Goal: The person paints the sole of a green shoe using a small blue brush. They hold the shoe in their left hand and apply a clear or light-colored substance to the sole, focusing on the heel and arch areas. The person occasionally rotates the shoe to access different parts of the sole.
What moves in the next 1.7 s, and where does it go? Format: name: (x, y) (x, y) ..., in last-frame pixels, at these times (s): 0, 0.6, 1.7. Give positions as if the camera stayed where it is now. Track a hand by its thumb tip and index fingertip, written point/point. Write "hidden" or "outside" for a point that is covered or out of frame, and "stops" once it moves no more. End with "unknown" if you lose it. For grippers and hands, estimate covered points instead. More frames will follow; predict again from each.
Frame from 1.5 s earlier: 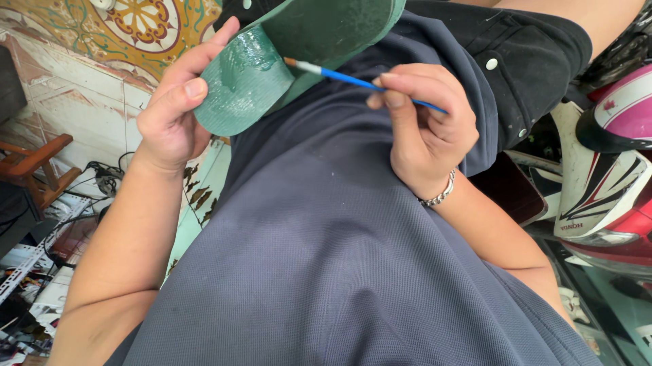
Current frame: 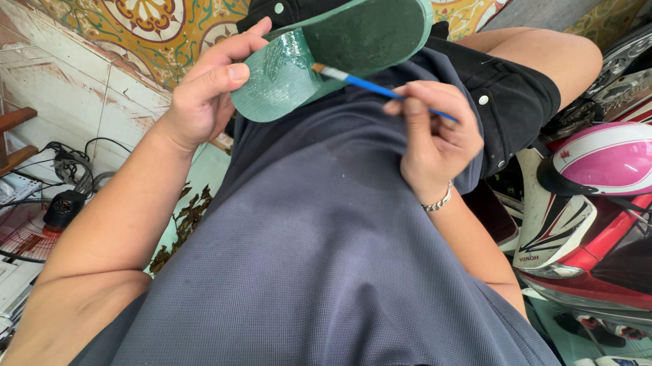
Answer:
green shoe: (321, 56) (336, 63) (349, 68)
small blue paintbrush: (381, 90) (382, 95) (400, 87)
left hand: (237, 73)/(276, 61) (248, 81)/(284, 64) (259, 84)/(292, 68)

